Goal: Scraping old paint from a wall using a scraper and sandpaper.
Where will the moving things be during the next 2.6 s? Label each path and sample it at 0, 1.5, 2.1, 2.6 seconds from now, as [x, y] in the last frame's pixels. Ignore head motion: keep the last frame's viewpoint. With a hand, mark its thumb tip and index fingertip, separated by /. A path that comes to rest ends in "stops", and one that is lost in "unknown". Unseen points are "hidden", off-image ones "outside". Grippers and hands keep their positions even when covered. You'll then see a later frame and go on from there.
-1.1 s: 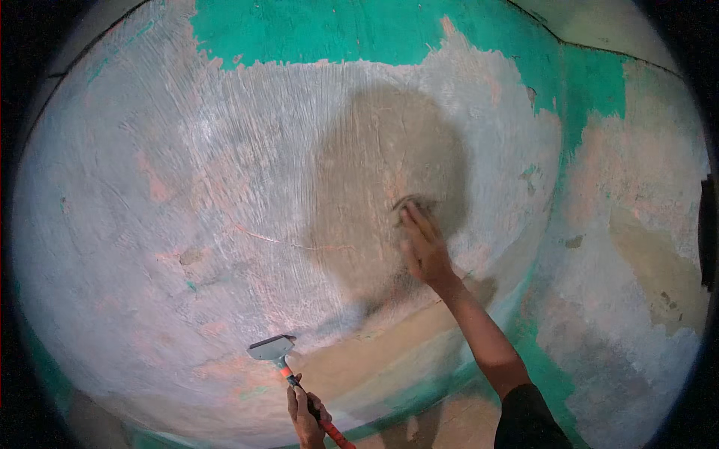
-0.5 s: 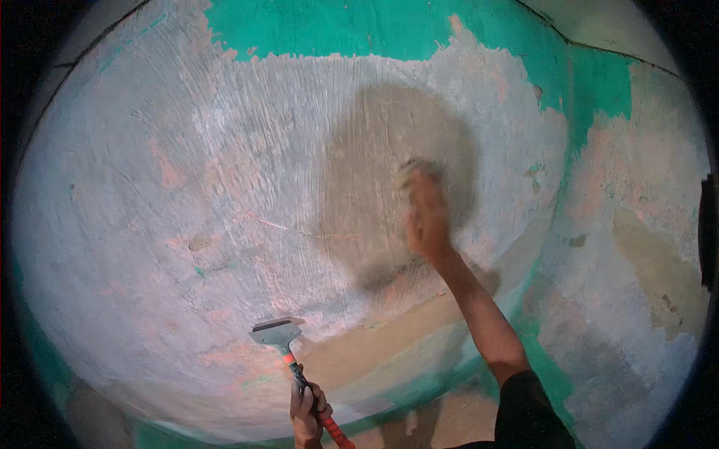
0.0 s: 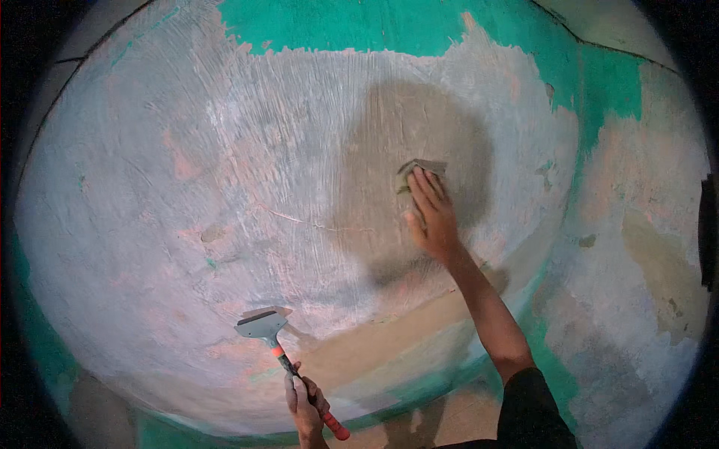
piece of sandpaper: [419, 175] [374, 204] [294, 231] [304, 133]
left hand: [298, 380]/[297, 365] [302, 372]/[309, 363] [296, 380]/[306, 380] [297, 377]/[309, 378]
right hand: [420, 201]/[420, 173] [365, 241]/[369, 207] [306, 254]/[294, 218] [322, 159]/[315, 121]

